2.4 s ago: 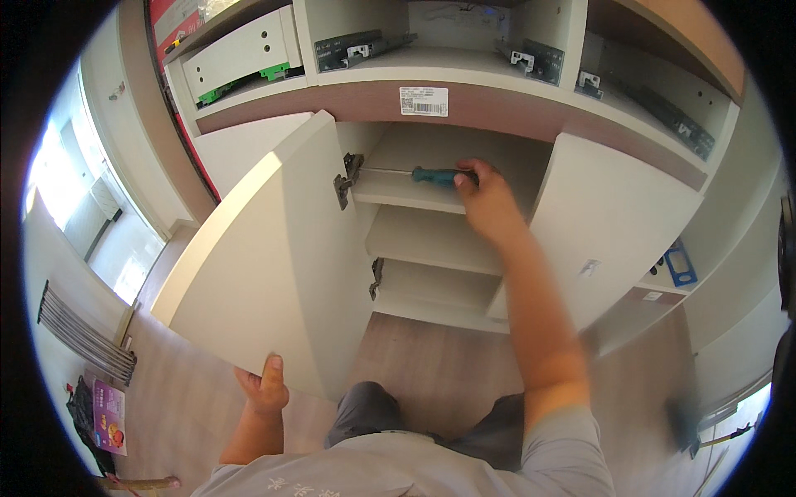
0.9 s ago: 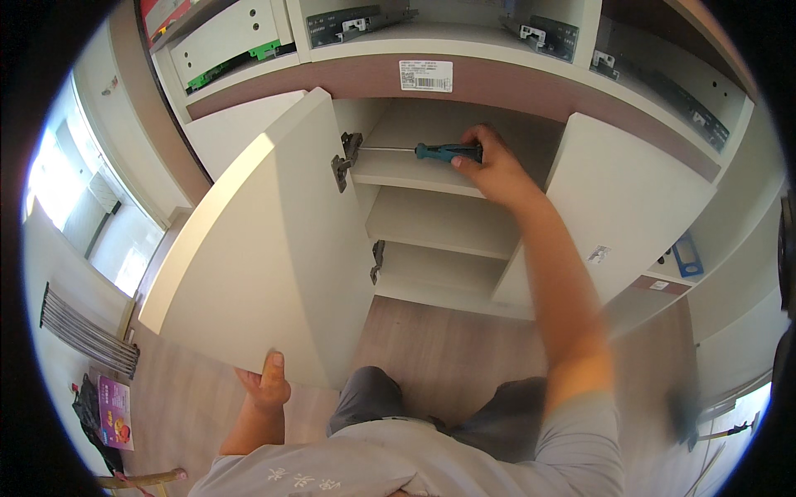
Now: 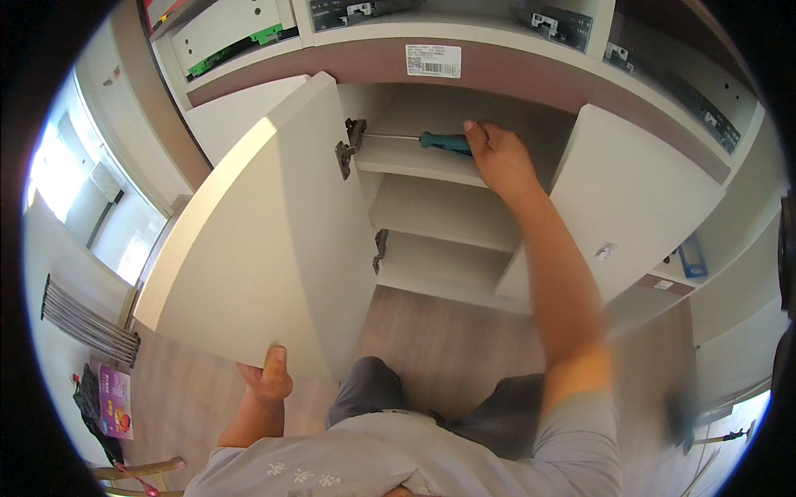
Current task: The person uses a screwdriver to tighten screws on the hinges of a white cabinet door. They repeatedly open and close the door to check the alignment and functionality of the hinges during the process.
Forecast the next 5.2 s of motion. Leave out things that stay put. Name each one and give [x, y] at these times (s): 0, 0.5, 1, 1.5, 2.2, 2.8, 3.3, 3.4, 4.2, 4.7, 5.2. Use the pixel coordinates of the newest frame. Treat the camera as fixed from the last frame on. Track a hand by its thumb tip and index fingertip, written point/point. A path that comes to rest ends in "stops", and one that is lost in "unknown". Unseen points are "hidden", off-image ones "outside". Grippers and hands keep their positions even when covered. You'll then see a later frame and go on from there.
teal-handled screwdriver: [430, 140] [437, 288] [430, 254] [427, 251] [426, 253] [423, 258] [477, 359] [490, 374] [495, 375] stops
white cabinet door: [259, 239] [262, 243] [272, 240] [278, 235] [278, 237] [266, 247] [327, 250] [420, 219] [437, 187] [435, 188] [434, 196]
left hand: [276, 349]/[263, 323] [258, 359]/[250, 335] [250, 363]/[243, 332] [253, 361]/[256, 334] [258, 357]/[261, 344] [263, 368]/[251, 338] [378, 370]/[364, 331] [433, 338]/[440, 286] [464, 250]/[482, 202] [432, 201]/[443, 148] [448, 136]/[427, 71]
right hand: [466, 131]/[475, 139] [454, 285]/[456, 273] [450, 256]/[449, 256] [447, 258]/[450, 252] [446, 254]/[452, 254] [448, 250]/[453, 274] [480, 353]/[494, 341] [489, 376]/[502, 362] [501, 366]/[512, 357] [501, 367]/[511, 356] [504, 360]/[512, 351]

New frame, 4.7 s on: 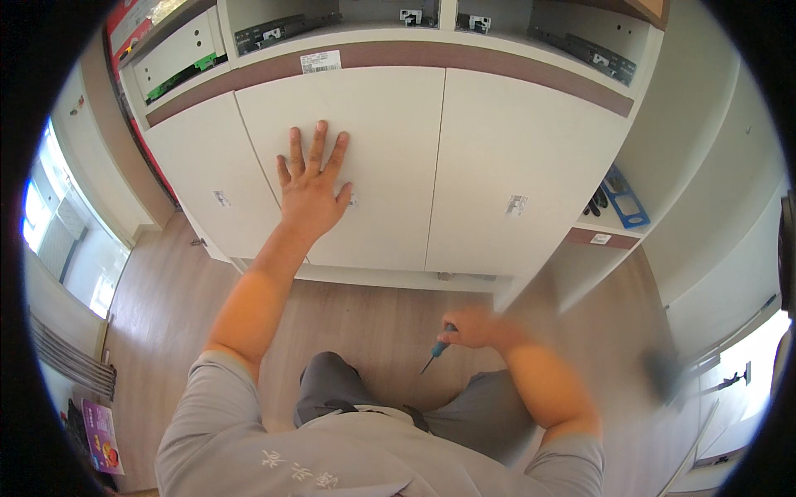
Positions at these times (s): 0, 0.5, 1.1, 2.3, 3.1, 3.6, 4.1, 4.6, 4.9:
teal-handled screwdriver: [439, 348] [441, 346] [436, 342] hidden [560, 370] [352, 140] [344, 122] stops
white cabinet door: [348, 174] [345, 179] [358, 178] [350, 177] [291, 216] [229, 238] [222, 233] [217, 229] [215, 230]
left hand: [344, 184]/[345, 136] [347, 124]/[322, 74] [324, 252]/[308, 213] [370, 128]/[374, 72] [276, 164]/[270, 138] [202, 149]/[184, 172] [199, 161]/[212, 115] [229, 129]/[235, 88] [232, 125]/[237, 87]
right hand: [441, 340]/[452, 330] [445, 335]/[453, 327] [441, 330]/[450, 322] [501, 456]/[504, 456] [578, 377]/[579, 379] [397, 156]/[399, 133] [367, 116]/[371, 114] stops

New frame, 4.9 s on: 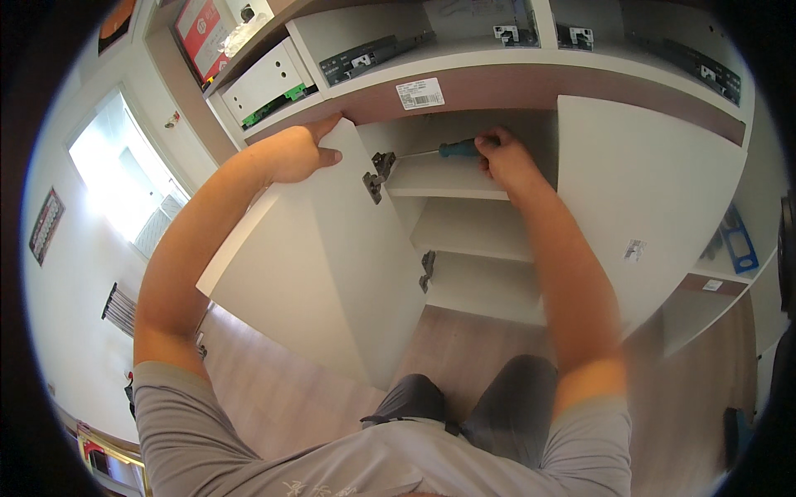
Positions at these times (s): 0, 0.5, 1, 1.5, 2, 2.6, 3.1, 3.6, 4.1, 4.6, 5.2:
right hand: [476, 140]/[477, 139] [473, 135]/[479, 146] [466, 130]/[486, 145] [475, 133]/[488, 147] [471, 125]/[486, 140] [461, 114]/[468, 105] [462, 143]/[474, 132] [475, 159]/[475, 142] [484, 149]/[469, 137] [462, 165]/[470, 149] [453, 156]/[466, 156]

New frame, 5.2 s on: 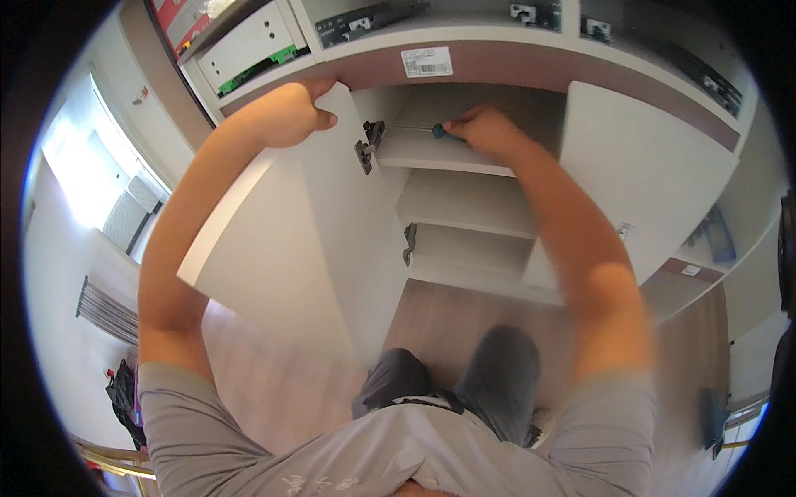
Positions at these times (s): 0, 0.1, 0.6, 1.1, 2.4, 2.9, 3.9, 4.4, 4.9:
teal-handled screwdriver: [440, 130] [436, 134] [597, 373] [555, 411] [554, 366] [453, 135] [437, 138] stops
white cabinet door: [305, 230] [308, 227] [432, 209] [458, 177] [441, 265] [314, 233] [300, 228] stops
left hand: [327, 117]/[326, 82] [324, 112]/[323, 86] [478, 295]/[470, 249] [509, 201]/[511, 165] [514, 213]/[485, 121] [314, 308]/[293, 277] [277, 313]/[264, 284] [281, 315]/[265, 283] [289, 317]/[273, 291]
right hand: [445, 128]/[455, 129] [443, 138]/[457, 138] [595, 389]/[613, 369] [560, 425]/[573, 413] [569, 381]/[572, 362] [480, 156]/[483, 133] [460, 141]/[462, 131] [464, 113]/[463, 128] [461, 148]/[465, 128]

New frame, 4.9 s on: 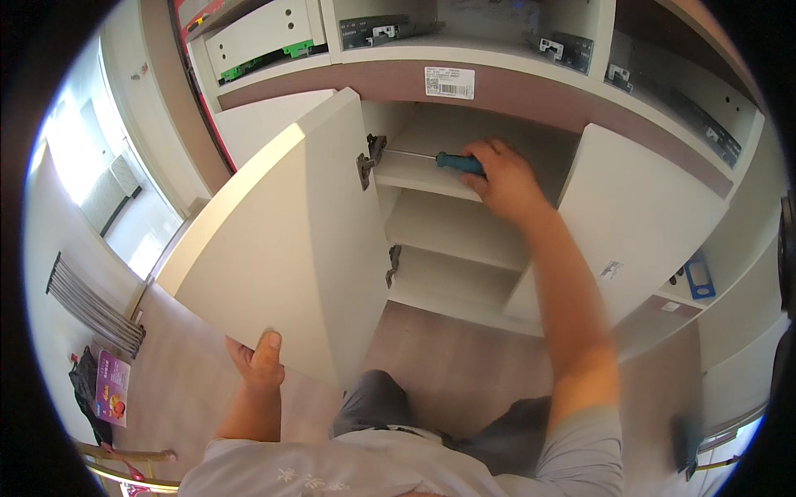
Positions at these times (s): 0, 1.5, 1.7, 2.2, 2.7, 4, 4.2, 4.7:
teal-handled screwdriver: [444, 159] [583, 342] [578, 348] [529, 415] [537, 413] [552, 394] [552, 390] [521, 393]
white cabinet door: [286, 239] [456, 206] [457, 209] [451, 214] stops
left hand: [271, 335]/[255, 304] [495, 261]/[509, 208] [488, 250]/[504, 200] [435, 325]/[449, 295] [397, 389]/[394, 375] [411, 292]/[381, 256] [414, 287]/[384, 256] [425, 251]/[390, 209]
right hand: [465, 174]/[471, 154] [586, 366]/[599, 350] [582, 371]/[596, 354] [539, 416]/[546, 401] [549, 419]/[556, 406] [559, 395]/[565, 390] [556, 392]/[564, 387] [528, 396]/[537, 384]

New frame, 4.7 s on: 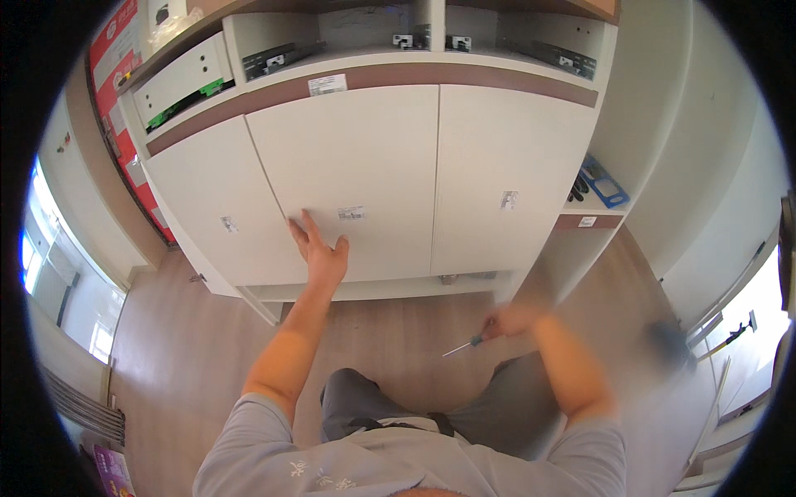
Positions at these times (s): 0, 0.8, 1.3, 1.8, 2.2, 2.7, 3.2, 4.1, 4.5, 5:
teal-handled screwdriver: [476, 340] [489, 349] [476, 333] [447, 335] [413, 368] [364, 340] [314, 280] [231, 170] stops
white cabinet door: [221, 205] [221, 205] [221, 205] [221, 205] [217, 203] [163, 260] [166, 259] [158, 264] stops
left hand: [344, 237]/[305, 209] [428, 243]/[444, 214] [381, 328]/[386, 310] [259, 191]/[246, 164] [265, 136]/[243, 110] [142, 243]/[112, 221] [162, 299]/[154, 287] [149, 304]/[144, 297] stops
right hand: [483, 340]/[488, 329] [504, 352]/[503, 340] [487, 334]/[486, 322] [456, 336]/[452, 323] [425, 368]/[423, 355] [374, 343]/[372, 327] [335, 279]/[325, 265] [250, 164]/[249, 158] stops

